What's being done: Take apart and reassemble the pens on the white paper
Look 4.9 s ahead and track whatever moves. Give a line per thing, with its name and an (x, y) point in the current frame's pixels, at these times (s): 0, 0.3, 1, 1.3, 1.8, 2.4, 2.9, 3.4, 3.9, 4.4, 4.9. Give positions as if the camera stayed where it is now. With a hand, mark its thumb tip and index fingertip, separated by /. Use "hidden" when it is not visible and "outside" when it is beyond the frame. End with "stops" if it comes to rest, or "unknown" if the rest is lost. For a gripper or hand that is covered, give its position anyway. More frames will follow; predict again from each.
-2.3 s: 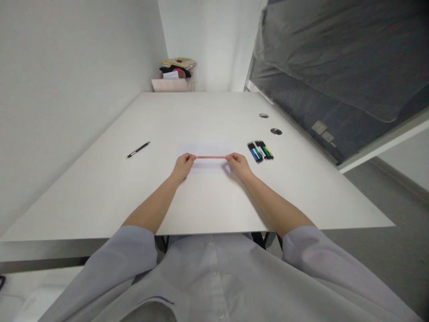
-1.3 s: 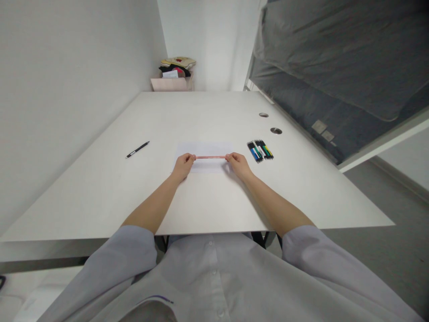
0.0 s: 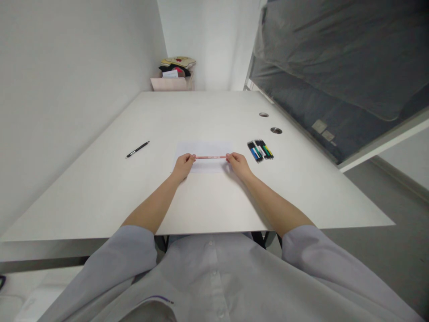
pink pen: (211, 157) (211, 157) (212, 163) (212, 164) (212, 162) (212, 163) (212, 163) (212, 163) (213, 163) (214, 163) (235, 154)
left hand: (196, 155)/(194, 162) (194, 155)/(194, 163) (199, 157)/(199, 163) (201, 156)/(197, 166) (198, 156)/(199, 163) (200, 156)/(197, 166) (199, 156)/(199, 165) (200, 157)/(199, 164) (200, 156)/(198, 163) (203, 162)/(203, 162) (188, 155)/(188, 156)
right hand: (225, 153)/(227, 162) (225, 153)/(227, 162) (216, 163)/(216, 169) (216, 165)/(218, 169) (217, 163)/(217, 167) (216, 164)/(217, 168) (216, 164)/(217, 168) (216, 164)/(217, 168) (217, 164)/(217, 167) (218, 164)/(218, 168) (239, 155)/(236, 160)

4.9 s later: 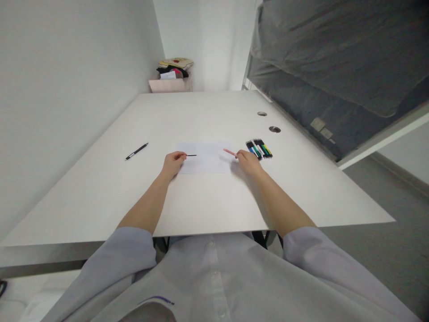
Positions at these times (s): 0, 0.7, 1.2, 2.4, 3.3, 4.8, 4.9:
pink pen: (233, 154) (218, 159) stops
thin dark ink refill: (190, 156) (203, 165) (203, 164) (211, 160) (215, 159) (219, 161) (219, 161)
small pink pen tip: (184, 156) (197, 164) (196, 163) hidden (200, 164) stops
left hand: (187, 156)/(187, 157) (197, 165)/(200, 164) (197, 164)/(200, 164) (205, 163)/(207, 162) (201, 164)/(203, 165) (197, 167)/(189, 157) (197, 168)/(189, 157)
right hand: (238, 155)/(234, 159) (223, 160)/(221, 161) (223, 159)/(221, 157) (213, 164)/(209, 159) (215, 166)/(213, 167) (222, 167)/(226, 157) (223, 168)/(226, 157)

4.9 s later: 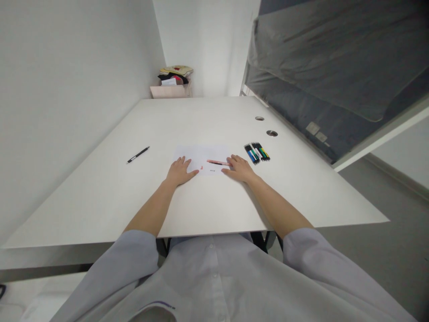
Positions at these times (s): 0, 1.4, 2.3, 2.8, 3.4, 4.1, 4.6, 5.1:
left hand: (197, 171)/(190, 160) (208, 178)/(206, 164) (211, 174)/(213, 175) (205, 169)/(208, 171) (203, 168)/(205, 170) (207, 171)/(210, 167) (203, 169)/(204, 169) (204, 167)/(206, 167)
right hand: (222, 170)/(226, 160) (223, 169)/(223, 160) (221, 168)/(219, 165) (223, 166)/(219, 167) (221, 168)/(219, 170) (218, 170)/(214, 172) stops

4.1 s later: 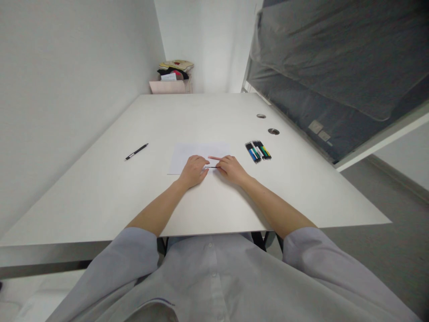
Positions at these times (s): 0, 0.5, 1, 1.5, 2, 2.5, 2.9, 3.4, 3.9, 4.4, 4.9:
pink pen: (217, 158) (217, 158) (217, 158) (217, 158) (217, 158) (219, 159) (218, 160) (222, 159) (213, 166) stops
thin dark ink refill: (213, 167) (214, 165) (214, 166) (212, 166) (211, 167) (204, 165) (200, 165) (194, 162) hidden hidden hidden
small pink pen tip: hidden (203, 165) (204, 166) (204, 166) (204, 168) (197, 165) (194, 165) (188, 162) hidden hidden hidden
left hand: (207, 170)/(210, 165) (202, 167)/(203, 167) (204, 166)/(206, 166) (205, 165)/(206, 166) (206, 168)/(209, 168) (200, 166)/(202, 167) (197, 166)/(199, 167) (191, 163)/(192, 163) (200, 168)/(202, 168) (201, 165)/(204, 164) (203, 166)/(200, 166)
right hand: (219, 169)/(214, 170) (219, 167)/(216, 169) (219, 168)/(216, 169) (218, 168)/(215, 169) (217, 169)/(214, 170) (223, 161)/(219, 159) (225, 161)/(223, 162) (230, 159)/(227, 159) (221, 167)/(216, 166) stops

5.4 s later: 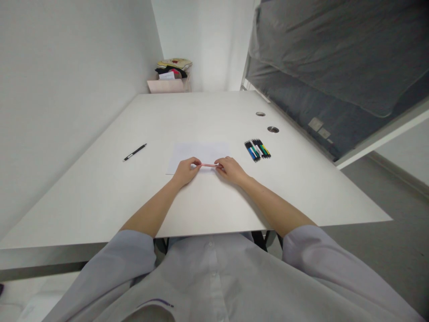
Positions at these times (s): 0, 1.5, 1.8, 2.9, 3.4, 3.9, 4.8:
pink pen: (212, 165) (212, 164) (212, 164) (213, 165) (212, 165) (212, 160) (215, 156)
right hand: (217, 169)/(213, 165) (219, 167)/(215, 166) (219, 167)/(215, 166) (217, 167)/(214, 166) (217, 166)/(215, 166) (220, 161)/(220, 158) (233, 146)/(223, 152)

